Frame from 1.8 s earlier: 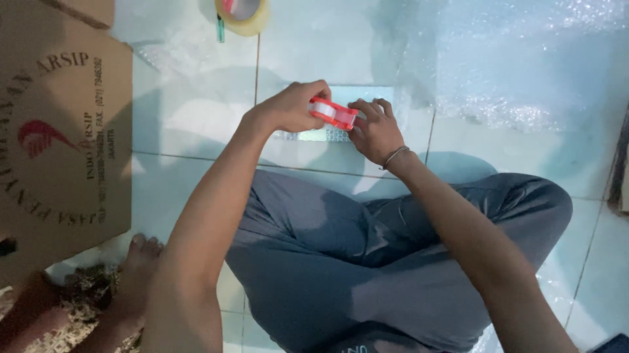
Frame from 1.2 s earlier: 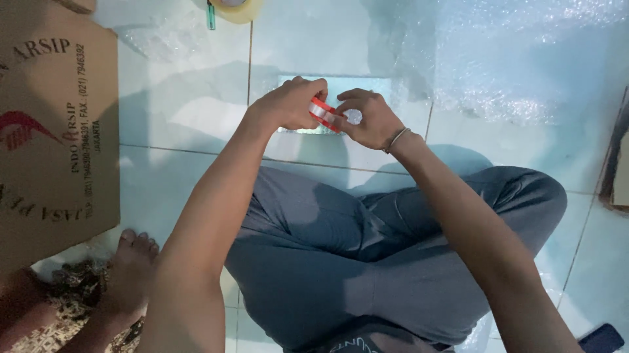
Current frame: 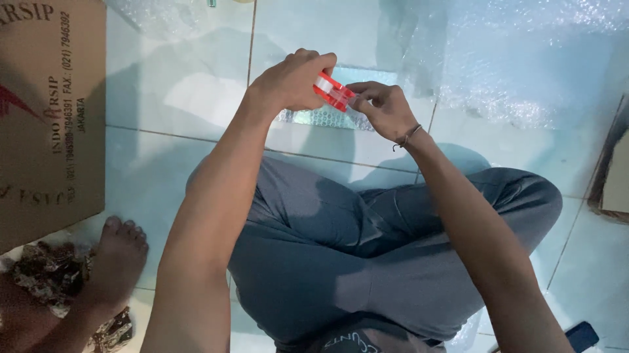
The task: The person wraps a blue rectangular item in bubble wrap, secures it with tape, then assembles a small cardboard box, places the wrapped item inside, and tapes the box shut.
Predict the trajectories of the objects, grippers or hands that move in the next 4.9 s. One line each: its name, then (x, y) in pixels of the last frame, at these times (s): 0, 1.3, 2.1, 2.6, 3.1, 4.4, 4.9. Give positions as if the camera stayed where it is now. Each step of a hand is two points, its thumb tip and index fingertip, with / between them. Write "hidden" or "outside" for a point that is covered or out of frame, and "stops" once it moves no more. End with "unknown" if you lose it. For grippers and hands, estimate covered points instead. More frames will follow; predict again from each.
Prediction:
red tape dispenser: (332, 91) (337, 85) (337, 90) (339, 60) (217, 96) (215, 77) (215, 77)
strip of clear tape: hidden hidden hidden (372, 97) (379, 102) (362, 90) (354, 93)
left hand: (312, 102)/(322, 79) (316, 100)/(323, 76) (320, 103)/(321, 79) (324, 79)/(321, 59) (206, 108)/(205, 86) (352, 75)/(351, 75) (348, 93)/(347, 94)
right hand: (355, 104)/(349, 99) (362, 99)/(361, 107) (362, 103)/(362, 108) (378, 100)/(387, 105) (383, 95)/(371, 101) (367, 99)/(361, 102) (359, 101)/(354, 93)

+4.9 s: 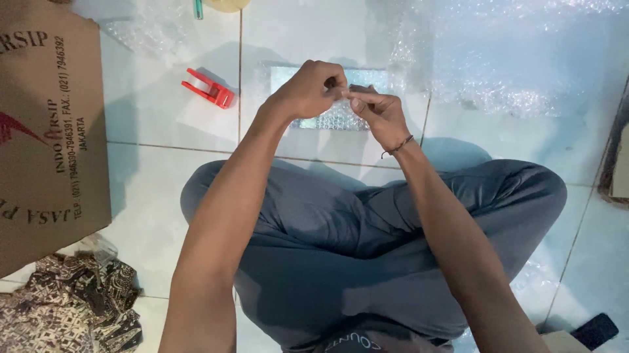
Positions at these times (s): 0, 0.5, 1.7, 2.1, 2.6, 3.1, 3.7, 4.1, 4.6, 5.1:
blue rectangular item in bubble wrap: (329, 98) (329, 98) (329, 98) (329, 98) (329, 98) (329, 98) (326, 100) (318, 100) (308, 100) (312, 99)
strip of clear tape: (345, 95) (333, 107) (333, 116) (332, 113) hidden hidden hidden hidden hidden hidden
left hand: (339, 95)/(338, 96) (316, 104)/(324, 105) (324, 109)/(324, 117) (325, 107)/(317, 93) (327, 105)/(322, 101) (325, 110)/(320, 98) (274, 88)/(261, 80) (267, 93)/(264, 94) (270, 104)/(268, 100) (274, 107)/(275, 102)
right hand: (351, 103)/(346, 95) (342, 126)/(341, 114) (330, 116)/(338, 113) (330, 117)/(339, 118) (324, 121)/(342, 115) (349, 114)/(351, 109) (341, 103)/(348, 100) (300, 79)/(291, 70) (272, 87)/(251, 73) (268, 85)/(262, 80)

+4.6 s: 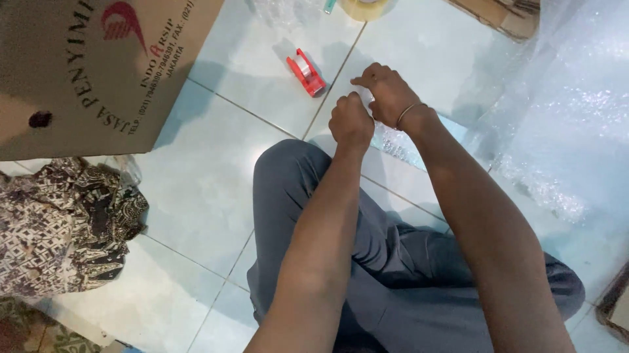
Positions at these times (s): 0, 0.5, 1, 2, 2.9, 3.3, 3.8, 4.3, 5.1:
red tape dispenser: (307, 74) (307, 74) (307, 74) (337, 75) (359, 113) (361, 116) (359, 111) (362, 109) (364, 105)
left hand: (359, 115)/(358, 111) (362, 120)/(365, 116) (368, 129)/(366, 126) (331, 82)/(341, 62) (344, 115)/(365, 102) (346, 116)/(367, 104) (342, 115)/(362, 100) (344, 113)/(363, 98) (343, 109)/(362, 94)
right hand: (372, 102)/(359, 82) (374, 100)/(369, 93) (372, 100)/(372, 100) (357, 122)/(370, 92) (369, 132)/(376, 100) (367, 118)/(369, 118) (375, 120)/(374, 127) (370, 120)/(372, 126) (370, 118)/(374, 125)

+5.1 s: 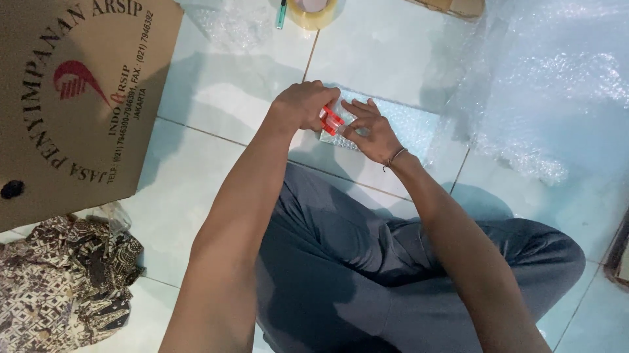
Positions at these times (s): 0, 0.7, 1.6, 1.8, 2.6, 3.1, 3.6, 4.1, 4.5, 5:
red tape dispenser: (330, 120) (329, 120) (318, 112) (300, 106) (278, 103) stops
strip of clear tape: hidden hidden (340, 137) (343, 136) (356, 129) (355, 126) hidden hidden hidden hidden
left hand: (312, 126)/(328, 108) (309, 126)/(328, 109) (304, 122)/(316, 102) (286, 125)/(295, 99) (305, 98)/(286, 91) (338, 114)/(318, 111) (334, 119)/(328, 117) (347, 134)/(342, 123) (348, 142)/(342, 136) (332, 115)/(332, 113)
right hand: (339, 130)/(345, 136) (338, 130)/(345, 134) (340, 138)/(348, 140) (346, 137)/(350, 142) (360, 126)/(351, 136) (353, 120)/(353, 135) (363, 105)/(365, 128) (337, 97)/(358, 76) (336, 96)/(353, 75) (338, 98)/(354, 83)

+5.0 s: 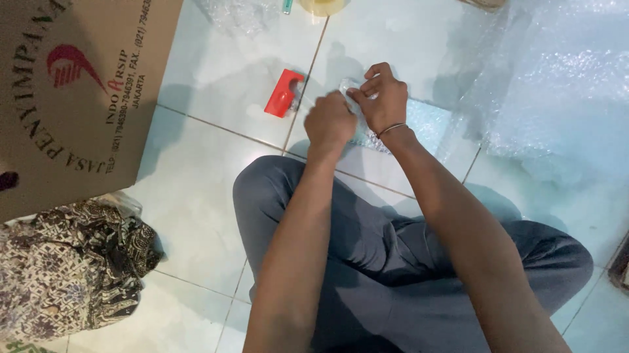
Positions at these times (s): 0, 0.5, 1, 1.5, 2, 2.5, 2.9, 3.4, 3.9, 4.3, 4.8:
strip of clear tape: hidden (363, 83) (347, 95) (345, 108) (347, 117) (349, 121) (349, 120) (348, 119) hidden hidden hidden
left hand: (343, 112)/(344, 110) (359, 78)/(359, 79) (336, 83)/(336, 97) (342, 122)/(341, 119) (338, 125)/(338, 121) (339, 122)/(342, 120) (339, 119)/(340, 119) (338, 118)/(329, 119) (352, 114)/(336, 104) (330, 82)/(308, 69) (317, 85)/(286, 53)
right hand: (350, 94)/(368, 80) (353, 98)/(368, 81) (353, 97)/(364, 95) (354, 99)/(360, 96) (361, 125)/(354, 115) (355, 119)/(355, 113) (354, 118)/(355, 114) (355, 118)/(360, 113) (405, 102)/(413, 100) (459, 178)/(462, 182) (453, 178)/(457, 178)

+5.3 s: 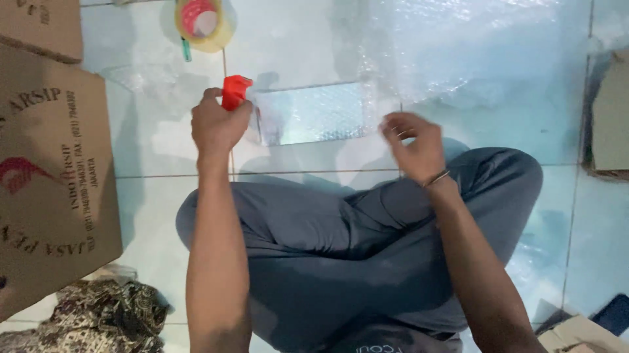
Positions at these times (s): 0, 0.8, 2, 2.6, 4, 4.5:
red tape dispenser: (235, 93) (226, 143) (226, 143) (226, 143) (226, 143) (222, 114)
blue rectangular item in bubble wrap: (312, 114) (319, 123) (319, 125) (316, 122) (313, 114) (313, 114)
left hand: (245, 109)/(222, 96) (216, 126)/(201, 108) (356, 124)/(370, 112) (365, 114)/(363, 103) (237, 141)/(197, 124) (230, 127)/(207, 113)
right hand: (387, 126)/(387, 117) (366, 124)/(376, 119) (355, 147)/(358, 131) (337, 164)/(348, 142) (352, 141)/(352, 120) (350, 141)/(349, 127)

